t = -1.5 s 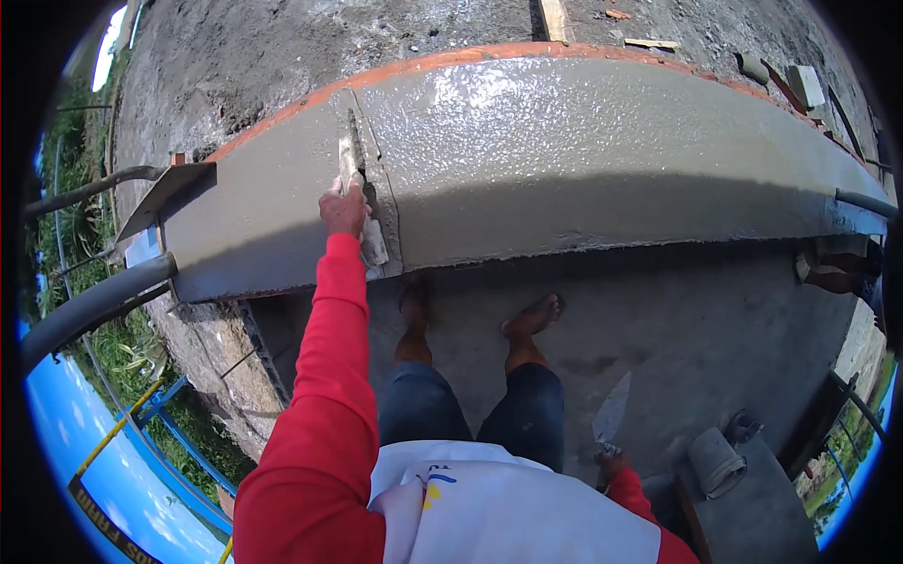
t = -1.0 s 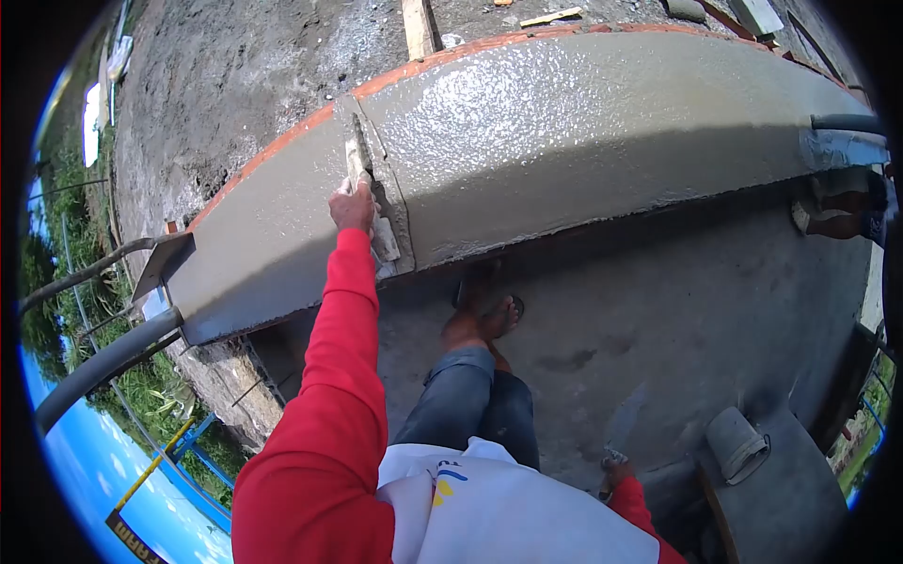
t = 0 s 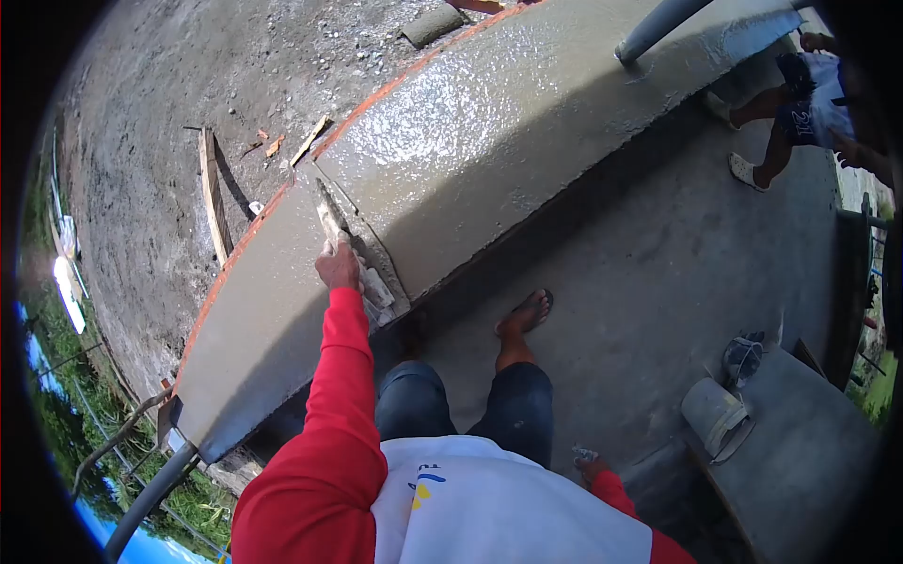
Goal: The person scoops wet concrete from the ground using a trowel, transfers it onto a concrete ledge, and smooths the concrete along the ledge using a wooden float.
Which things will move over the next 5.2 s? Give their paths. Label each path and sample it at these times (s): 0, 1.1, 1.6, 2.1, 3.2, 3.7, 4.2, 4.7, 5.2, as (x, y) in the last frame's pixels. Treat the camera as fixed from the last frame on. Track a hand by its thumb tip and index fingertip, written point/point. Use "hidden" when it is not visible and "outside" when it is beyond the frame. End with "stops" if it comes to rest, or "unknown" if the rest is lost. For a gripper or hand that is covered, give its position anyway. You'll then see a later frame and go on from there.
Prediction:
wooden float: (353, 247) (590, 69) (625, 96) (674, 110) (630, 192) (693, 120) (618, 124) (697, 110) (658, 65)
pointed metal trowel: (584, 443) (721, 349) (771, 282) (793, 243) (788, 147) (777, 140) (778, 144) (782, 149) (785, 159)
left hand: (341, 235)/(342, 235) (585, 43)/(582, 57) (613, 66)/(605, 73) (669, 97)/(658, 110) (638, 194)/(625, 205) (704, 138)/(686, 141) (625, 125)/(605, 138) (710, 119)/(695, 123) (661, 62)/(644, 67)
right hand: (577, 460)/(581, 459) (720, 357)/(719, 363) (776, 298)/(776, 301) (796, 248)/(795, 252) (804, 166)/(804, 168) (800, 159)/(800, 162) (799, 161)/(798, 165) (802, 169)/(802, 171) (804, 177)/(804, 180)

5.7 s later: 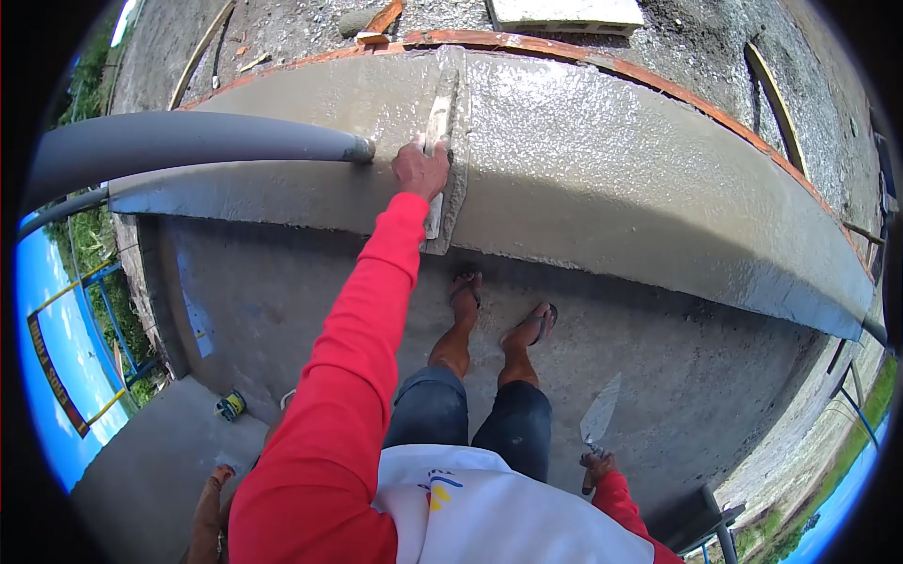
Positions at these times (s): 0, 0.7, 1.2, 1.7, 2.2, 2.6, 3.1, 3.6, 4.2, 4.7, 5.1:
wooden float: (439, 152) (607, 183) (691, 200) (751, 229) (806, 272) (826, 284) (843, 298) (853, 314) (861, 309) (855, 332) (848, 352)
pointed metal trowel: (600, 420) (612, 446) (651, 442) (678, 443) (725, 454) (748, 446) (758, 441) (785, 439) (798, 423) (798, 430) (796, 432)
left hand: (434, 144)/(411, 137) (617, 175)/(592, 173) (693, 196)/(679, 191) (756, 227)/(744, 220) (814, 265)/(805, 260) (833, 279)/(825, 271) (848, 294)/(843, 289) (858, 309)/(854, 308) (866, 305)/(862, 303) (857, 330)/(855, 327) (848, 355)/(847, 352)
right hand: (585, 458)/(588, 458) (594, 478)/(596, 478) (636, 472)/(633, 471) (667, 468)/(663, 468) (716, 474)/(712, 475) (744, 462)/(739, 465) (755, 457)/(751, 459) (784, 451)/(780, 452) (799, 434)/(795, 435) (798, 440)/(794, 442) (796, 443)/(793, 444)

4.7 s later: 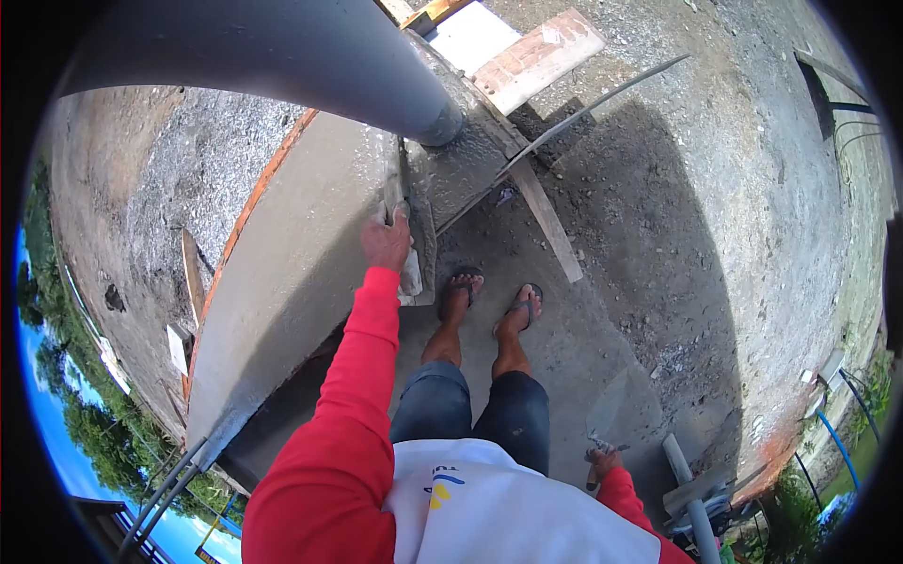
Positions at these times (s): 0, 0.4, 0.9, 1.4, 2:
wooden float: (405, 219) (488, 248) (468, 201) (403, 277) (323, 127)
pointed metal trowel: (607, 419) (617, 418) (615, 417) (621, 410) (578, 405)
left hand: (401, 208)/(397, 210) (492, 255)/(487, 251) (469, 224)/(452, 207) (410, 300)/(410, 281) (331, 131)/(330, 118)
right hand: (592, 450)/(594, 450) (603, 450)/(604, 449) (602, 450)/(604, 448) (606, 451)/(608, 452) (559, 450)/(565, 452)

